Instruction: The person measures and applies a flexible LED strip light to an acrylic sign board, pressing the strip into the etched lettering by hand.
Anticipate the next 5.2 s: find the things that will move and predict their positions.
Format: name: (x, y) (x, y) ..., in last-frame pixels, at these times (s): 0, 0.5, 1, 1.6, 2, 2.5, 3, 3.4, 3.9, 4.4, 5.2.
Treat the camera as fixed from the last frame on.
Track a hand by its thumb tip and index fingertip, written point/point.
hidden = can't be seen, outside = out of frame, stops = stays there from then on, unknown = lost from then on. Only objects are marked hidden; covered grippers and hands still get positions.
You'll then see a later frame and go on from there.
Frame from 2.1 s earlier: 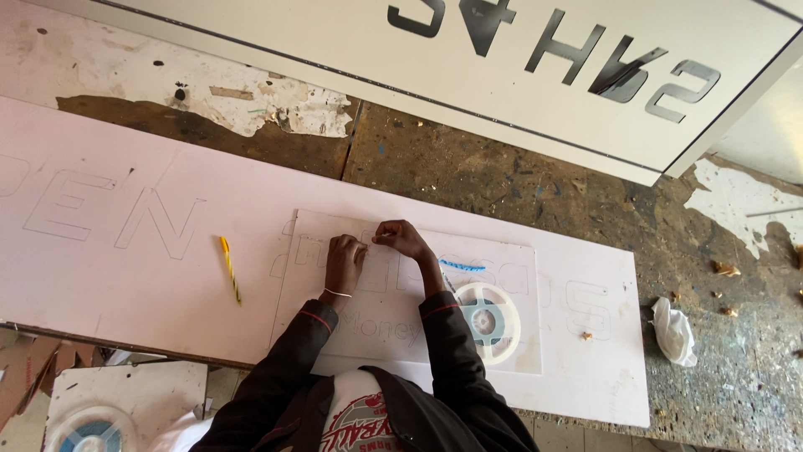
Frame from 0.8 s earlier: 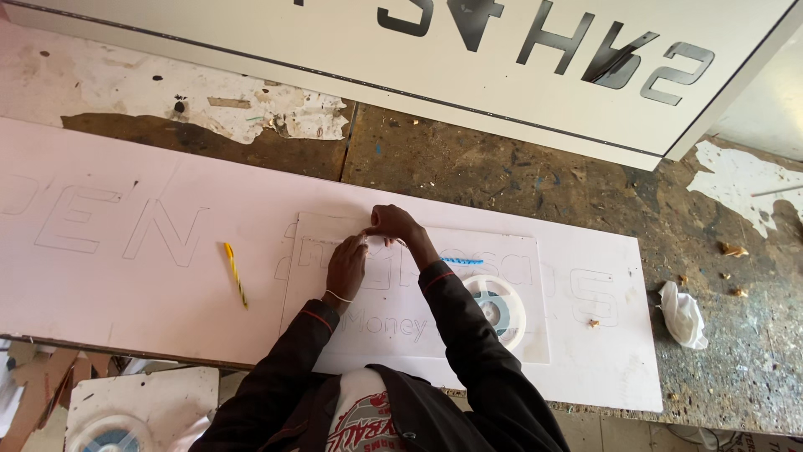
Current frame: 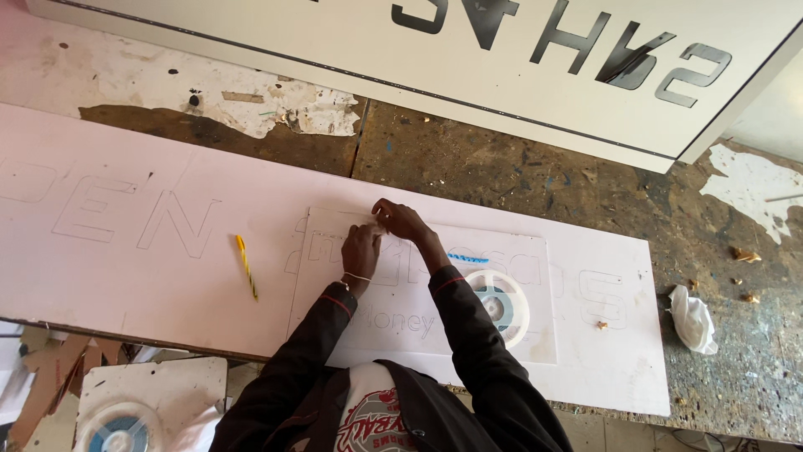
flexible LED strip: (379, 226) (374, 217) (381, 222) (391, 229) (387, 229) (389, 228) (406, 236) (403, 239) (398, 240) (400, 231) (391, 246)
blue adhesive backing tape: (468, 257) (468, 257) (468, 257) (468, 257) (468, 257) (468, 257) (461, 265) (443, 272) (439, 273) (417, 251) hidden
left hand: (381, 237)/(379, 233) (378, 229)/(378, 222) (379, 225)/(379, 224) (380, 225)/(379, 225) (380, 226)/(377, 225) (379, 226)/(378, 221) (401, 242)/(404, 234) (401, 237)/(402, 237) (396, 234)/(401, 229) (397, 233)/(397, 231) (393, 236)/(394, 238)
right hand: (378, 219)/(373, 213) (381, 218)/(372, 212) (379, 220)/(381, 218) (397, 230)/(401, 227) (395, 232)/(401, 231) (400, 233)/(410, 240) (410, 241)/(410, 244) (405, 241)/(401, 249) (397, 246)/(392, 253) (411, 224)/(403, 228) (383, 259)/(380, 266)

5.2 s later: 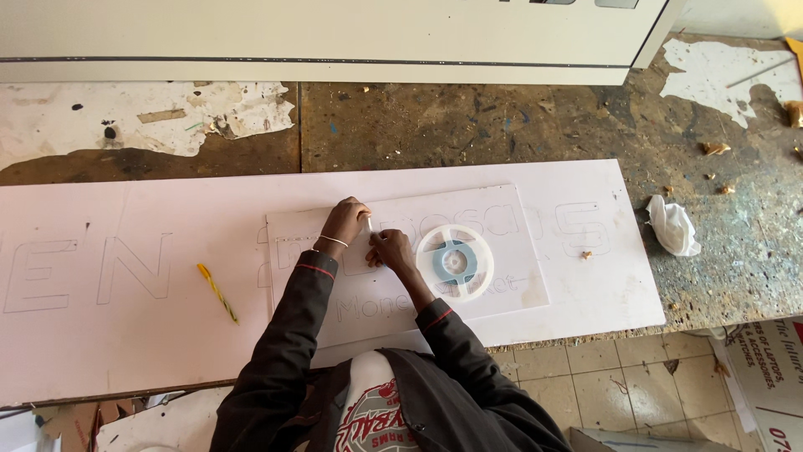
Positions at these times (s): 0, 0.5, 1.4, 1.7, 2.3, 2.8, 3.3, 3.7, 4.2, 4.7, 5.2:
flexible LED strip: (369, 225) (367, 227) (371, 237) (379, 239) (379, 241) (385, 238) stops
left hand: (369, 214)/(370, 215) (368, 216)/(367, 205) (370, 224)/(374, 223) (371, 235)/(375, 233) (370, 234)/(370, 236) (370, 238)/(371, 232) (374, 242)/(370, 235) (377, 240)/(375, 232) (376, 252)/(373, 236) (380, 254)/(373, 236) (382, 255)/(378, 235)
right hand: (363, 240)/(363, 248) (362, 239)/(366, 252) (368, 248)/(378, 258) (381, 245)/(382, 249) (385, 250)/(384, 252) (392, 242)/(397, 244) (397, 234)/(402, 234) (397, 232)/(404, 232) (393, 231)/(401, 232) (394, 231)/(400, 228) (389, 233)/(393, 231)

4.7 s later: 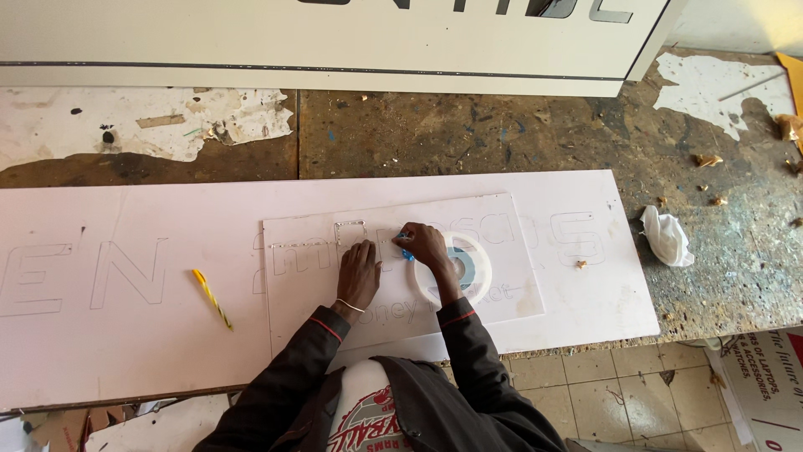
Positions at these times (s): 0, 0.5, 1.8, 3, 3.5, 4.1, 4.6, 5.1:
flexible LED strip: (384, 241) (381, 243) (385, 240) (383, 237) (389, 234) (403, 227) stops
blue adhesive backing tape: (408, 255) (403, 256) (401, 249) (397, 246) (407, 240) (420, 223) (460, 217) (443, 221)
left hand: (381, 262)/(374, 245) (383, 263)/(380, 243) (385, 246)/(383, 243) (391, 249)/(388, 245) (390, 243)/(387, 243) (395, 232)/(392, 229) stops
right hand: (395, 240)/(401, 237) (390, 241)/(394, 239) (389, 237)/(389, 231) (381, 233)/(384, 228) (390, 232)/(399, 230) (427, 207)/(434, 214) (425, 212)/(426, 207) (414, 227)/(415, 232)

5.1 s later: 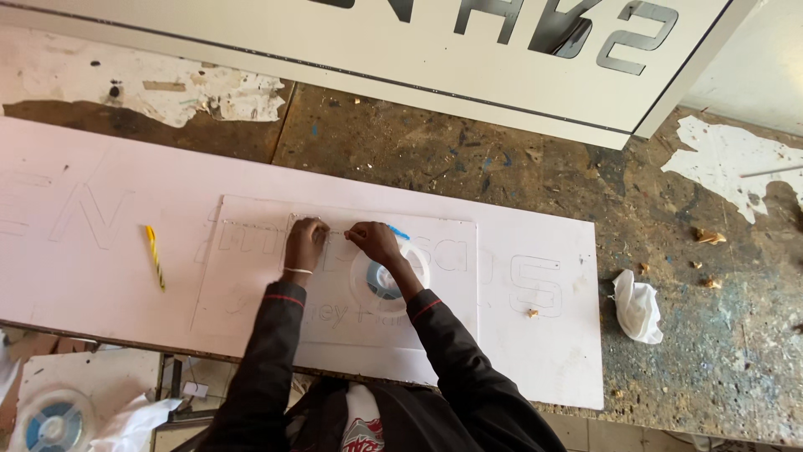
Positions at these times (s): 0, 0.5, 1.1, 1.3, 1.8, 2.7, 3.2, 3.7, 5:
flexible LED strip: (336, 234) (337, 235) (330, 239) (328, 238) (330, 241) (334, 241) (344, 243) (354, 256) (396, 248)
white and blue LED reel: (389, 276) (389, 276) (389, 276) (389, 276) (389, 276) (389, 276) (389, 276) (424, 303) (594, 291)
blue adhesive backing tape: (399, 232) (399, 232) (399, 232) (399, 232) (399, 232) (399, 232) (412, 254) (430, 282) (567, 304)
right hand: (345, 232)/(348, 238) (340, 235)/(342, 239) (331, 239)/(341, 243) (330, 239)/(340, 244) (334, 240)/(344, 246) (332, 241)/(346, 248) (359, 243)/(372, 228) (435, 297)/(464, 286) (490, 255)/(508, 249)

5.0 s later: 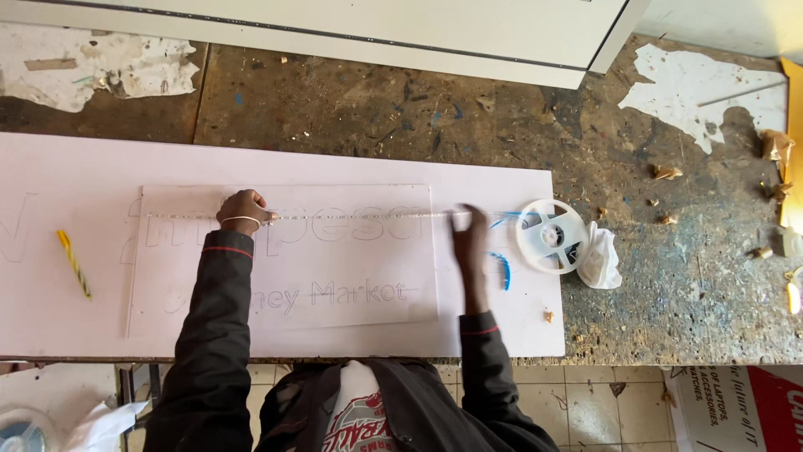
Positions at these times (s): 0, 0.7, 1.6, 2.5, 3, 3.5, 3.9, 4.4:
flexible LED strip: (351, 216) (335, 217) (341, 214) stops
right hand: (447, 212)/(465, 204) (400, 229)/(409, 220) (419, 207)/(426, 216) (421, 208)/(430, 221) stops

